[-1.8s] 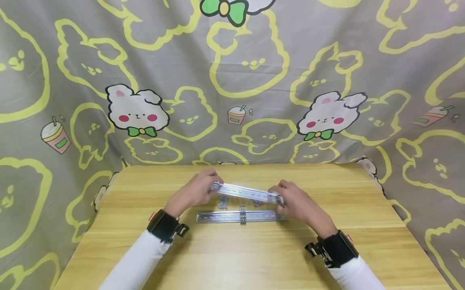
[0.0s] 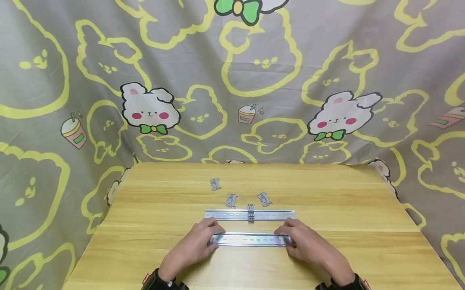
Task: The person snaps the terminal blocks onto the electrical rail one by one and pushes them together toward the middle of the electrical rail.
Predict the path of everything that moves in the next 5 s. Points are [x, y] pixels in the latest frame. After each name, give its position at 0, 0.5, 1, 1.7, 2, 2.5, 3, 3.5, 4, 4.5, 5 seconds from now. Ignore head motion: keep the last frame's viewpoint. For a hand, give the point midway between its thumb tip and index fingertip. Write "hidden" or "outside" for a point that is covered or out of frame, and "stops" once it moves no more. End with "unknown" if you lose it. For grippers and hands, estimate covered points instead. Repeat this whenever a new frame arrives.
gray terminal block: [264, 199] [264, 199] [262, 198] [278, 204] [297, 221] [304, 234] [303, 238] [305, 238] [306, 238] [301, 238] [292, 238]
right hand: [282, 242] [266, 205] [263, 201] [276, 206] [295, 222] [303, 235] [305, 240] [307, 241] [309, 242] [304, 242] [295, 241]

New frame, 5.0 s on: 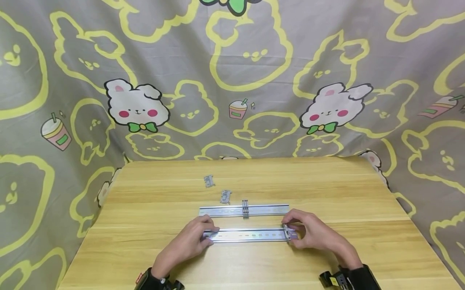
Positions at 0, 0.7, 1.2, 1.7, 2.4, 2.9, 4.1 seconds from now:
gray terminal block: [286, 233] [271, 233] [257, 234] [247, 235] stops
right hand: [289, 236] [272, 237] [257, 237] [247, 237] [246, 236] [234, 205] [222, 200]

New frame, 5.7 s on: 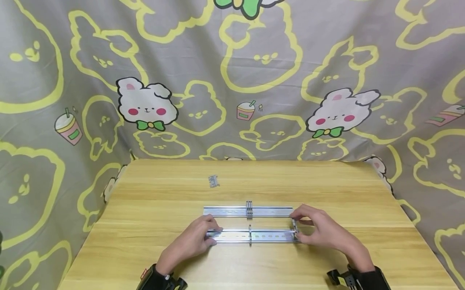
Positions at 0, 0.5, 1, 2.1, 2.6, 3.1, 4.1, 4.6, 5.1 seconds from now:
gray terminal block: [295, 230] [302, 234] [301, 234] [289, 235] [273, 235] [263, 235] [255, 235] stops
right hand: [295, 229] [303, 234] [302, 236] [291, 237] [275, 237] [263, 237] [256, 237] [249, 211] [219, 184]

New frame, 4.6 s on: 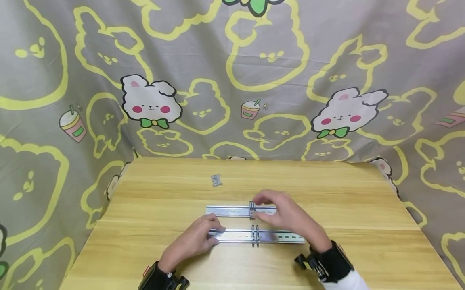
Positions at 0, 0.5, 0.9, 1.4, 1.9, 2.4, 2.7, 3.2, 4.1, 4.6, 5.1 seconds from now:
gray terminal block: [217, 180] [217, 180] [215, 180] [213, 180] [216, 179] [236, 190] [253, 209] [287, 226] [307, 235] stops
right hand: [252, 212] [222, 183] [217, 183] [216, 184] [218, 184] [235, 194] [250, 209] [287, 229] [309, 237] stops

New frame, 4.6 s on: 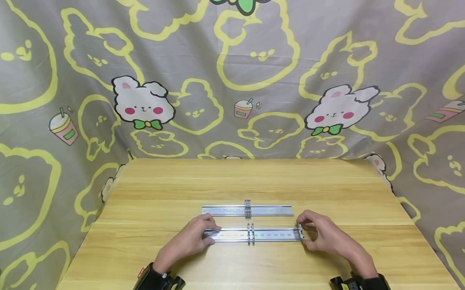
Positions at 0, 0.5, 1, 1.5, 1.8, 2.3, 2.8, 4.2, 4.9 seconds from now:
gray terminal block: [301, 233] [301, 233] [296, 234] [277, 233] [271, 233] [260, 234] [254, 235] stops
right hand: [303, 236] [302, 237] [297, 237] [278, 237] [272, 237] [259, 237] [255, 237] [280, 238] [279, 235]

